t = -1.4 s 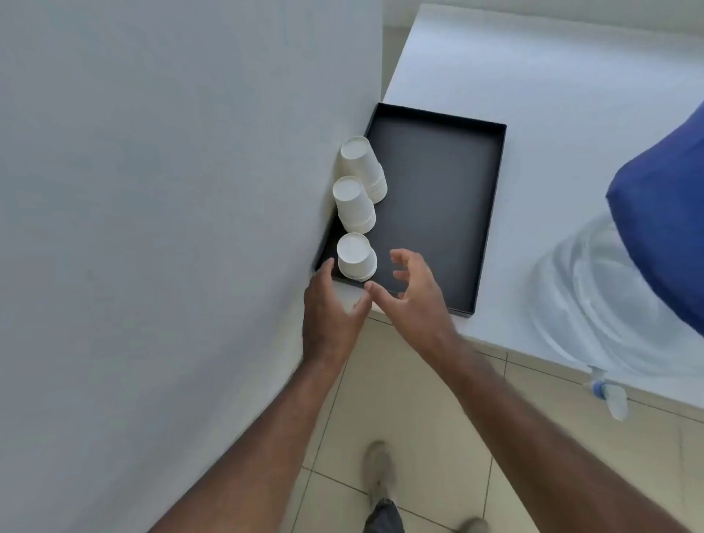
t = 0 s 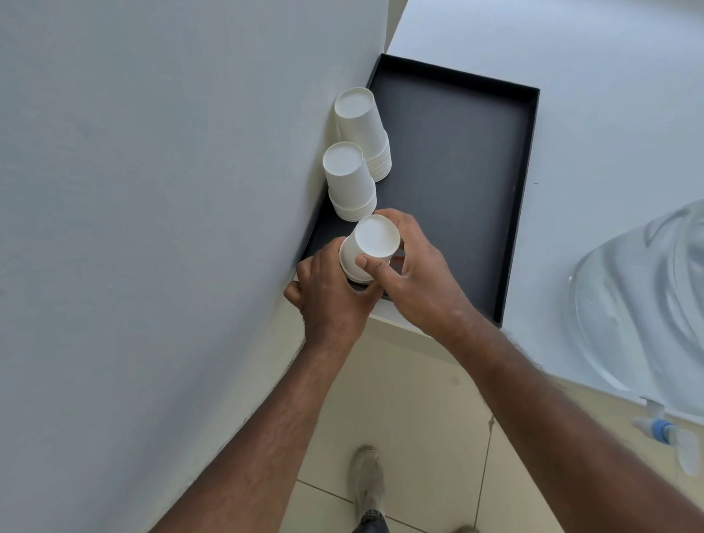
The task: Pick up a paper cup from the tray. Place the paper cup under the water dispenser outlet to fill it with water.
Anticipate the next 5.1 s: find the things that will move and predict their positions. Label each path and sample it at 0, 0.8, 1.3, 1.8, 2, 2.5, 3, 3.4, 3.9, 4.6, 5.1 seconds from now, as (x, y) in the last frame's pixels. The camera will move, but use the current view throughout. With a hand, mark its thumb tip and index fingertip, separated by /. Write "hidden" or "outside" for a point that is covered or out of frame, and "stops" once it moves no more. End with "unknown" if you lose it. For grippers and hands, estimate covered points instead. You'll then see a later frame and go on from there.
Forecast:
white paper cup: (372, 243) (464, 266) (575, 445) outside (648, 518) (645, 442) stops
white dispenser tap lever: (685, 451) (685, 451) (685, 451) (685, 451) (685, 451) (689, 456) outside stops
left hand: (384, 271)/(349, 245) (382, 295)/(338, 259) (599, 447)/(542, 386) outside/(640, 480) (690, 526)/(669, 448) (684, 478)/(700, 435) outside outside outside outside/(703, 432) (703, 445)/outside
right hand: (360, 258)/(373, 215) (481, 292)/(499, 264) (579, 498)/(590, 447) outside/(653, 514) outside/(637, 490) (618, 448)/(644, 424) (613, 442)/(650, 423) stops

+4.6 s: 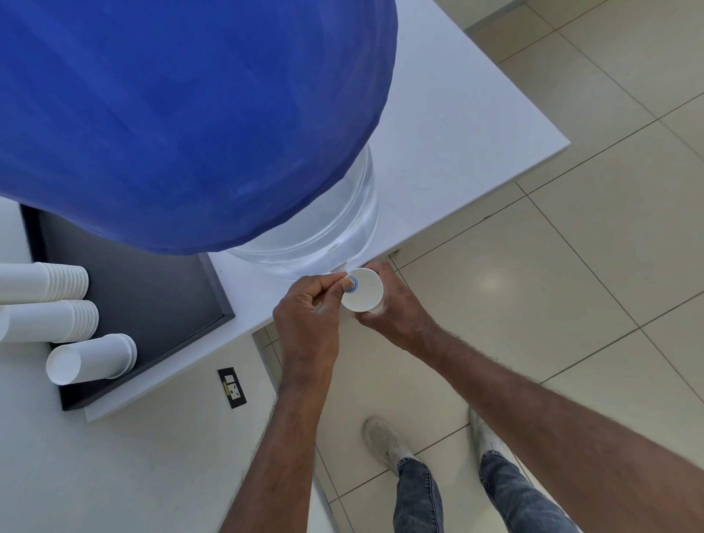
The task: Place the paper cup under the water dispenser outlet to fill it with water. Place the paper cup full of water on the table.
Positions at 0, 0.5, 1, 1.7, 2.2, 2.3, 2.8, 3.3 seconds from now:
white paper cup: (363, 291) (364, 290) (367, 288) (378, 293) (460, 241) (485, 208) (508, 101) (492, 91)
left hand: (344, 279)/(341, 272) (344, 280)/(342, 271) (349, 294)/(350, 282) (367, 309)/(367, 297) (438, 253)/(437, 239) (451, 225)/(445, 207) (450, 155)/(430, 131) (437, 140)/(409, 116)
right hand: (349, 310)/(361, 275) (350, 309)/(361, 274) (349, 308)/(361, 274) (366, 311)/(377, 277) (446, 265)/(460, 222) (472, 227)/(489, 181) (490, 125)/(512, 80) (475, 114)/(496, 73)

